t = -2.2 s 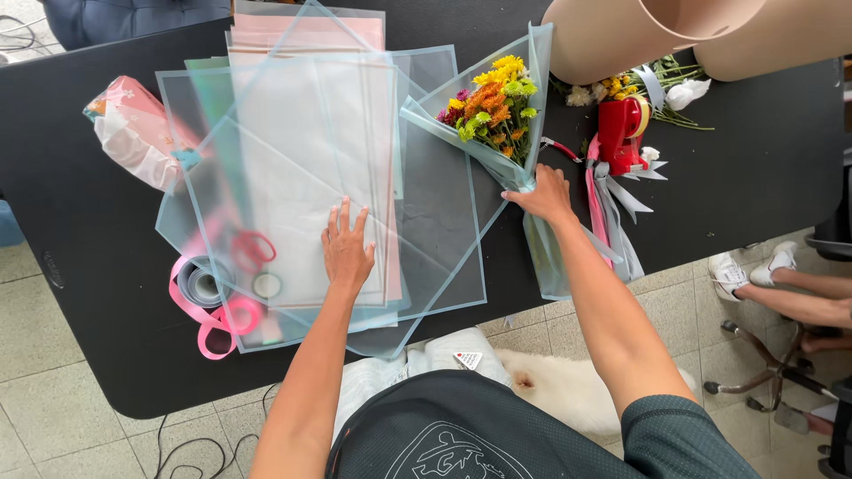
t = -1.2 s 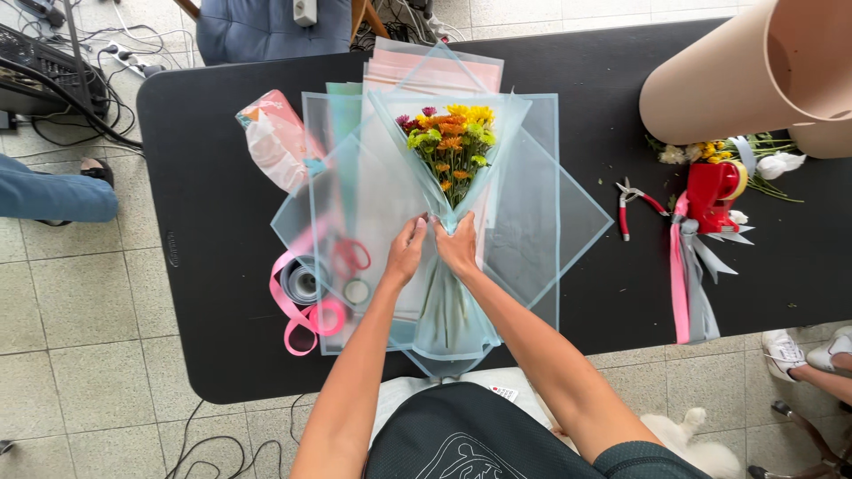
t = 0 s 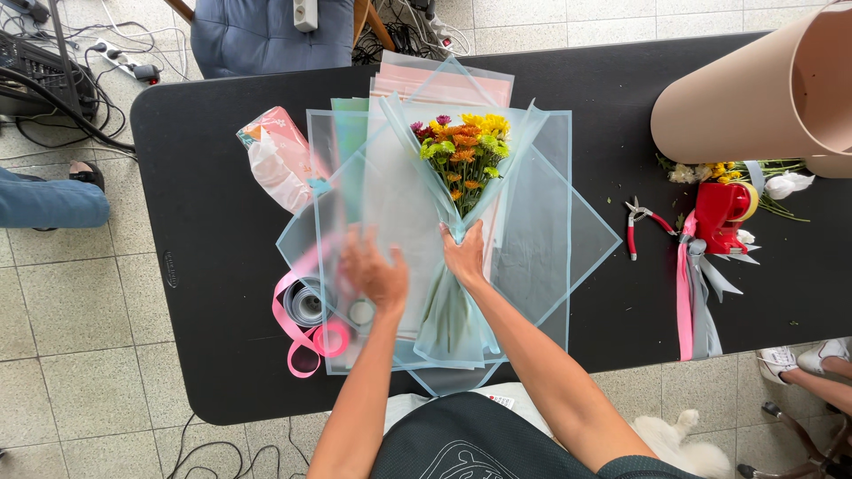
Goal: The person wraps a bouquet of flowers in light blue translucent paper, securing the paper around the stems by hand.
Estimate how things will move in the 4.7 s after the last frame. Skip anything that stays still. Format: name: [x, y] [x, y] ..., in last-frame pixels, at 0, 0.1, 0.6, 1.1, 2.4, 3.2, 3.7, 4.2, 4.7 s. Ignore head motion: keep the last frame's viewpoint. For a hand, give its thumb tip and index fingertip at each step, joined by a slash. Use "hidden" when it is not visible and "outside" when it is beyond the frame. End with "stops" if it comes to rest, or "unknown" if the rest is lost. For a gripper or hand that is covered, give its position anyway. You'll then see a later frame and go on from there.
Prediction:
flower bouquet in light blue wrap: [461, 213] [462, 214] [471, 226] [473, 225] [487, 209] [487, 209] [487, 209] [487, 209] [511, 217]
light blue translucent wrapping sheet: [442, 239] [442, 239] [446, 242] [453, 241] [450, 234] [475, 227] [495, 237] [505, 244] [505, 246]
light blue translucent wrapping sheet: [449, 237] [449, 237] [453, 236] [458, 238] [458, 234] [471, 224] [499, 223] [509, 236] [508, 244]
left hand: [395, 247]/[373, 224] [356, 249]/[321, 234] [335, 237]/[323, 239] [343, 232]/[331, 236] [360, 269]/[315, 256] [368, 276]/[324, 267] [397, 297]/[348, 296] [393, 300]/[344, 303] [492, 272]/[487, 250]
right hand: [441, 226]/[476, 223] [441, 229]/[479, 225] [450, 240]/[489, 235] [452, 239]/[489, 233] [563, 260]/[600, 266] [579, 246]/[590, 244] [606, 242]/[620, 239] [621, 242]/[670, 229] [504, 256]/[525, 227]

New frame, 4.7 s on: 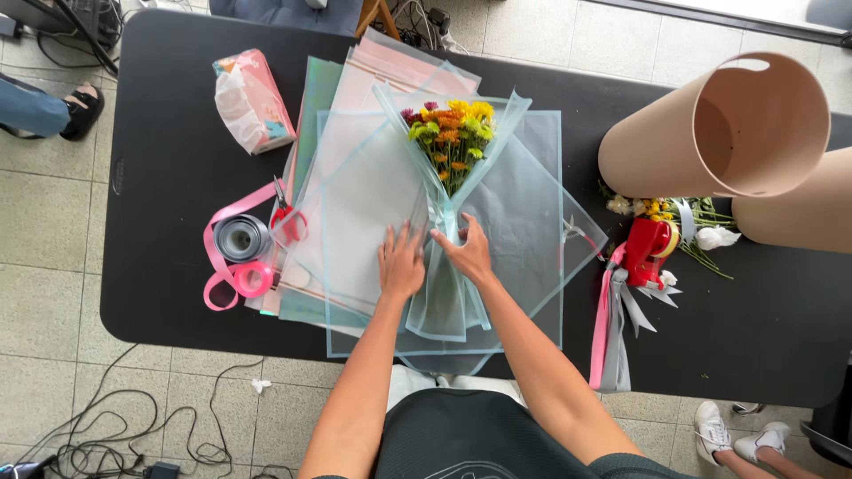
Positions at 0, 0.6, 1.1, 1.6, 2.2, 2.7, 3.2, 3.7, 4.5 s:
light blue translucent wrapping sheet: [445, 232] [441, 231] [434, 228] [428, 229] stops
left hand: [421, 252]/[422, 232] [411, 262]/[424, 239] [424, 242]/[420, 240] [520, 252]/[506, 235] [526, 260]/[517, 249] [542, 253]/[528, 235] [510, 241]/[500, 231] [528, 242]/[513, 234] [522, 243]/[527, 235]
right hand: [431, 235]/[462, 217] [441, 218]/[465, 206] [549, 260]/[579, 273] [538, 269]/[541, 263] [526, 272]/[544, 260] [522, 276]/[534, 271] [510, 284]/[525, 260] [548, 257]/[559, 252] [520, 275]/[539, 258]

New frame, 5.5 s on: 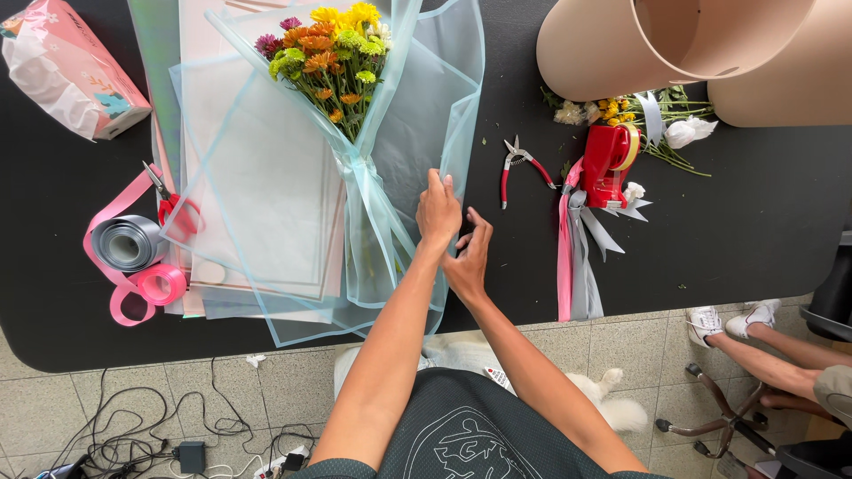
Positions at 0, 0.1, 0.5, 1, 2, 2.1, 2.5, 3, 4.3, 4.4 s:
light blue translucent wrapping sheet: [351, 180] [352, 180] [352, 179] [351, 179] [349, 178] [348, 178] [348, 178] [340, 176] [329, 181] [328, 182]
light blue translucent wrapping sheet: [345, 182] [345, 183] [346, 182] [344, 181] [342, 181] [341, 181] [341, 180] [333, 179] stops
left hand: [445, 178]/[446, 182] [445, 179]/[445, 183] [441, 172]/[444, 188] [436, 181]/[430, 174] [459, 185]/[435, 176] [458, 179]/[438, 183] [437, 158]/[435, 168] [411, 188]/[392, 150] [365, 172]/[352, 168] [365, 174]/[353, 169]
right hand: [445, 246]/[469, 208] [443, 239]/[466, 206] [445, 226]/[456, 211] [434, 226]/[441, 215] [418, 230]/[445, 187] [421, 234]/[447, 184] [419, 233]/[445, 194] [410, 220]/[434, 183] [376, 197]/[376, 201] [372, 196]/[370, 197]

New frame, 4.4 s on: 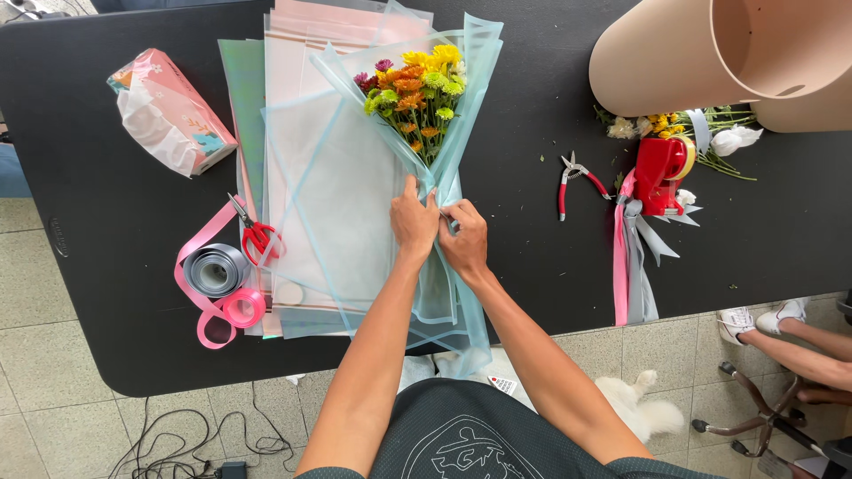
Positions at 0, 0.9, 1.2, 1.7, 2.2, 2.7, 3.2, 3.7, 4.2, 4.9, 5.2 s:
flower bouquet in light blue wrap: [429, 173] [428, 172] [431, 172] [430, 172] [465, 176] [527, 182] [545, 186] [545, 186] [543, 186] [552, 186] [552, 185]
light blue translucent wrapping sheet: [399, 204] [402, 201] [405, 201] [406, 200] [437, 201] [498, 206] [517, 204] [518, 202] [517, 203] [522, 208] [522, 208]
light blue translucent wrapping sheet: [398, 201] [402, 196] [404, 195] [404, 194] [438, 196] [502, 201] [520, 202] [520, 200] [519, 201] [526, 206] [526, 205]
strip of clear tape: hidden hidden hidden hidden hidden hidden [657, 185] [662, 222] [652, 220] [555, 209] [551, 210]
left hand: [434, 194]/[421, 190] [444, 193]/[428, 195] [434, 190]/[426, 197] [430, 189]/[426, 200] [462, 193]/[458, 197] [529, 205]/[524, 206] [551, 208]/[541, 205] [552, 207]/[541, 205] [551, 207]/[541, 203] [557, 213]/[535, 216] [555, 216]/[539, 214]
right hand: [440, 215]/[439, 216] [444, 213]/[428, 211] [446, 206]/[438, 190] [445, 202]/[441, 191] [482, 205]/[478, 193] [547, 209]/[544, 192] [661, 184]/[658, 187] [668, 229]/[663, 232] [648, 225]/[648, 235] [562, 210]/[566, 211] [557, 206]/[567, 207]

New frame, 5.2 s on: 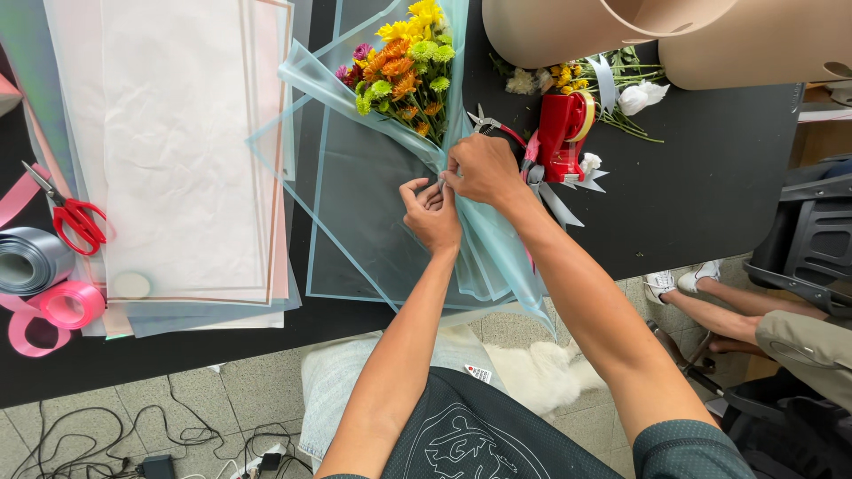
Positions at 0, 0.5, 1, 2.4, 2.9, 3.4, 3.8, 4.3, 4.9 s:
left hand: [446, 186]/[428, 184] [441, 181]/[431, 166] [446, 179]/[434, 165] [364, 227]/[320, 231] [347, 230]/[314, 232] [340, 239]/[334, 249] [363, 246]/[341, 235] [400, 251]/[373, 242] [410, 230]/[394, 242]
right hand: [449, 175]/[459, 175] [449, 173]/[461, 168] [444, 172]/[464, 144] [448, 175]/[469, 148] [379, 263]/[385, 236] [375, 284]/[375, 257] [393, 263]/[397, 245] [415, 255]/[418, 234] [423, 254]/[417, 243]

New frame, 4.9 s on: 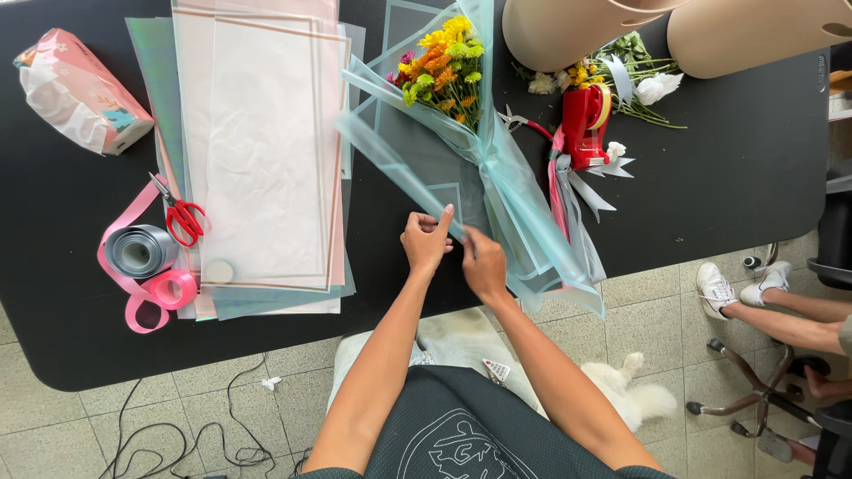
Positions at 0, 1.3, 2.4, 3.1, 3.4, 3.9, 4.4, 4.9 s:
flower bouquet in light blue wrap: [482, 141] [482, 141] [482, 141] [482, 141] [482, 141] [443, 149] stops
light blue translucent wrapping sheet: [459, 172] [460, 166] [438, 174] [443, 173] stops
light blue translucent wrapping sheet: [463, 165] [463, 159] [441, 165] stops
left hand: [452, 210]/[438, 225] [439, 199]/[423, 205] [401, 209]/[395, 203] [432, 198]/[408, 205] [425, 194]/[404, 203] [414, 179]/[407, 194] [440, 165]/[431, 185] [438, 170]/[433, 197]
right hand: [464, 239]/[459, 229] [466, 226]/[455, 210] [447, 207]/[440, 201] [446, 242]/[442, 207] [464, 193]/[469, 173] [453, 182]/[486, 160] [447, 184]/[473, 163] [447, 190]/[472, 166]

